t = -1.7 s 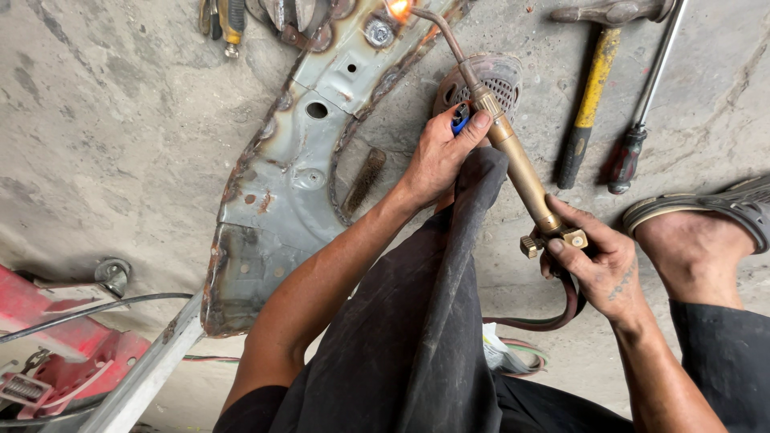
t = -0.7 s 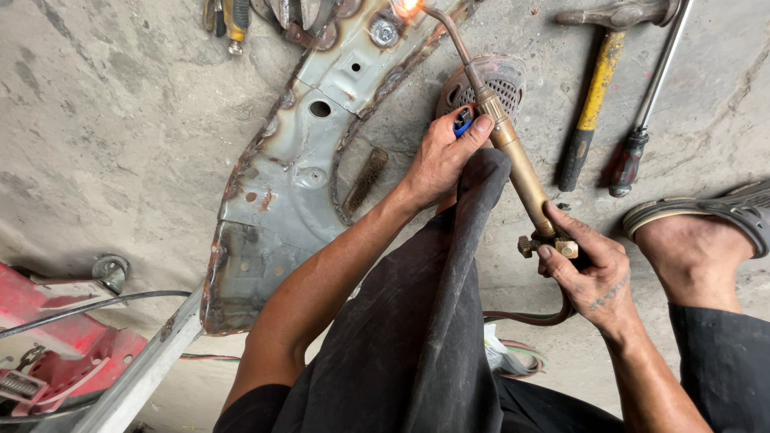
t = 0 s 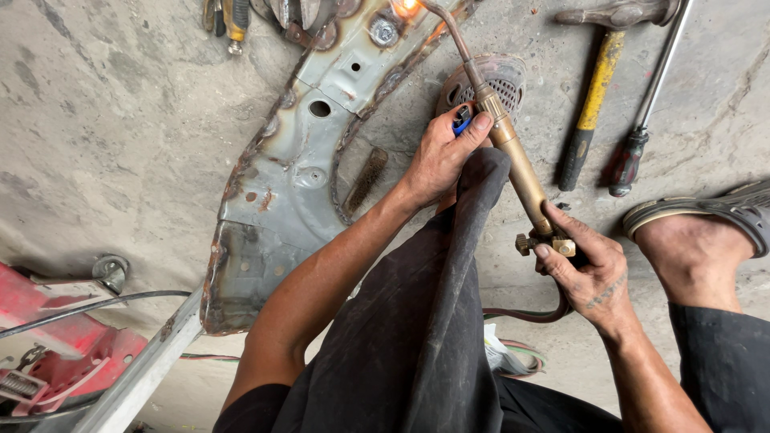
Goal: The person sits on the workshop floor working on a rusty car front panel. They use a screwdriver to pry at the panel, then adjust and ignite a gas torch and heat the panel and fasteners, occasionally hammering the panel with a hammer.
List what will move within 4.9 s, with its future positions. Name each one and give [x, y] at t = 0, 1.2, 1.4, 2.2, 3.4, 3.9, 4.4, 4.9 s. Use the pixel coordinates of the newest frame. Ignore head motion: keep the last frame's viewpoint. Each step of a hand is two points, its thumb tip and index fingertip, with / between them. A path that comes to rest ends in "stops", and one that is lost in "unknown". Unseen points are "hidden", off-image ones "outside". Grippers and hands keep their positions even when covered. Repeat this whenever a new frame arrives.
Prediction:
brass gas torch: [503, 132] [503, 134] [502, 133] [503, 135] [503, 135] [505, 136] [469, 133] [435, 146]
blue lighter: [462, 119] [462, 120] [461, 120] [460, 121] [462, 123] [465, 124] [440, 140] [403, 154]
left hand: [487, 118]/[499, 124] [486, 119]/[496, 127] [487, 117]/[498, 126] [486, 117]/[494, 129] [487, 118]/[493, 131] [490, 121]/[492, 131] [467, 140]/[470, 118] [429, 149]/[432, 127]
right hand: [538, 251]/[547, 207] [539, 251]/[547, 206] [541, 251]/[547, 205] [544, 249]/[548, 206] [542, 249]/[550, 206] [547, 249]/[553, 207] [590, 207]/[605, 172] [578, 145]/[606, 116]

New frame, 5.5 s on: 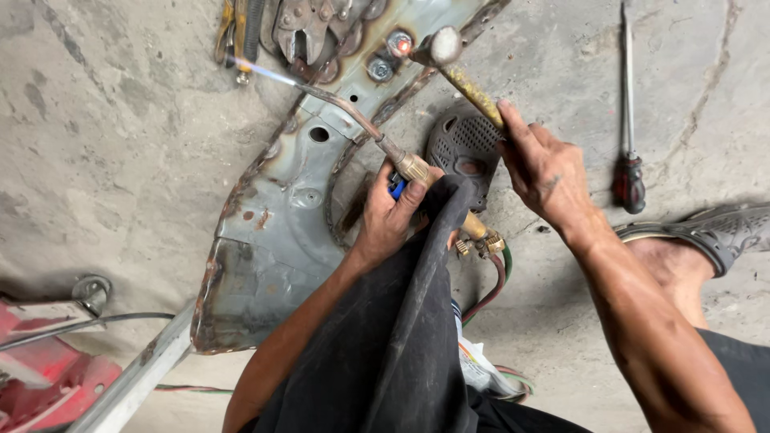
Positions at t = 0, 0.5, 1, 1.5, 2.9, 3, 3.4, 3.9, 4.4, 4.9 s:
yellow-handled hammer: [481, 102] [510, 91] [478, 85] [490, 74] [469, 138] [453, 122] [456, 114] [465, 100] [474, 140] [466, 112]
right hand: [503, 149]/[509, 107] [511, 119]/[514, 76] [507, 116]/[504, 74] [514, 114]/[508, 71] [493, 152]/[482, 118] [491, 147]/[473, 114] [490, 144]/[479, 108] [499, 140]/[488, 101] [491, 152]/[483, 115] [498, 155]/[498, 120]

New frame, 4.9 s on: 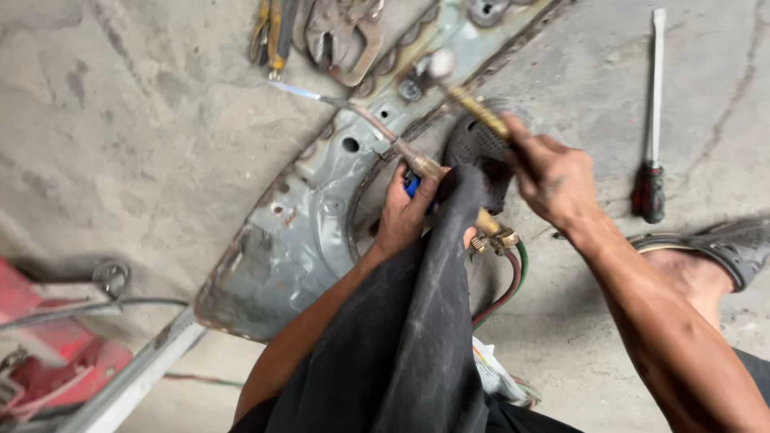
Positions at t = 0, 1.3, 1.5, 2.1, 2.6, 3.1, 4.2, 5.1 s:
brass gas torch: [437, 176] [562, 172] [563, 193] [552, 189] [541, 185] [529, 164] [519, 162] [516, 162]
blue lighter: [411, 185] [275, 182] [280, 167] [326, 125] [355, 113] [496, 151] [485, 143] [480, 141]
yellow-handled hammer: [486, 117] [614, 136] stops
rusty grey car panel: [331, 180] [328, 183] [340, 169] [379, 135] [374, 130] stops
left hand: [432, 177]/[431, 161] [294, 174]/[287, 168] [299, 163]/[293, 160] [345, 122]/[334, 111] [361, 118]/[345, 85] [523, 153]/[519, 164] [513, 144]/[512, 143] [511, 143]/[508, 145]
right hand: [515, 160]/[517, 125] [565, 308]/[587, 248] [568, 326]/[590, 268] [548, 318]/[571, 268] [542, 311]/[562, 263] [530, 289]/[550, 243] [520, 280]/[538, 237] [524, 281]/[539, 236]

